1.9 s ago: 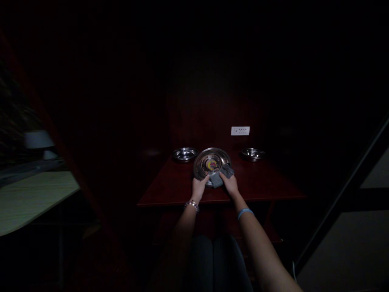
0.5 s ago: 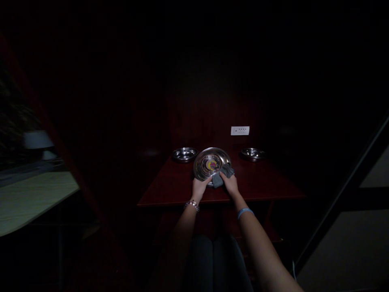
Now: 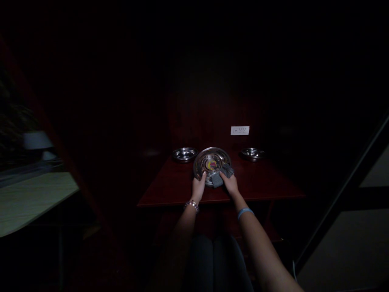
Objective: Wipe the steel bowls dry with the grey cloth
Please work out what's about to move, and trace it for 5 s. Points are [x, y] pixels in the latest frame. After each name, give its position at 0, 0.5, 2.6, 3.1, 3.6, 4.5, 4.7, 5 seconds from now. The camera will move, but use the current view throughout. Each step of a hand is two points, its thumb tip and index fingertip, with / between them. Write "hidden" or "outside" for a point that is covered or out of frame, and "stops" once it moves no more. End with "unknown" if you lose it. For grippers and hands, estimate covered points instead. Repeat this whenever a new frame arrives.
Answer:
left hand: [207, 173]/[205, 169] [213, 178]/[208, 171] [204, 170]/[205, 167] [216, 179]/[213, 173] unknown

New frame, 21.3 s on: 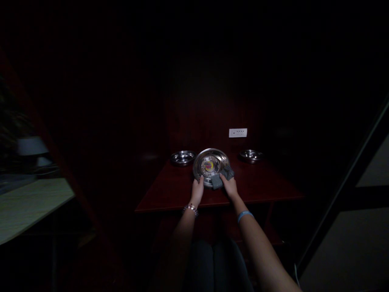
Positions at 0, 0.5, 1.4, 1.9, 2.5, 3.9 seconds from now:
left hand: [203, 176]/[203, 172] [203, 176]/[203, 172] [203, 176]/[204, 171] [203, 176]/[204, 172] [201, 175]/[203, 172] [212, 179]/[212, 179]

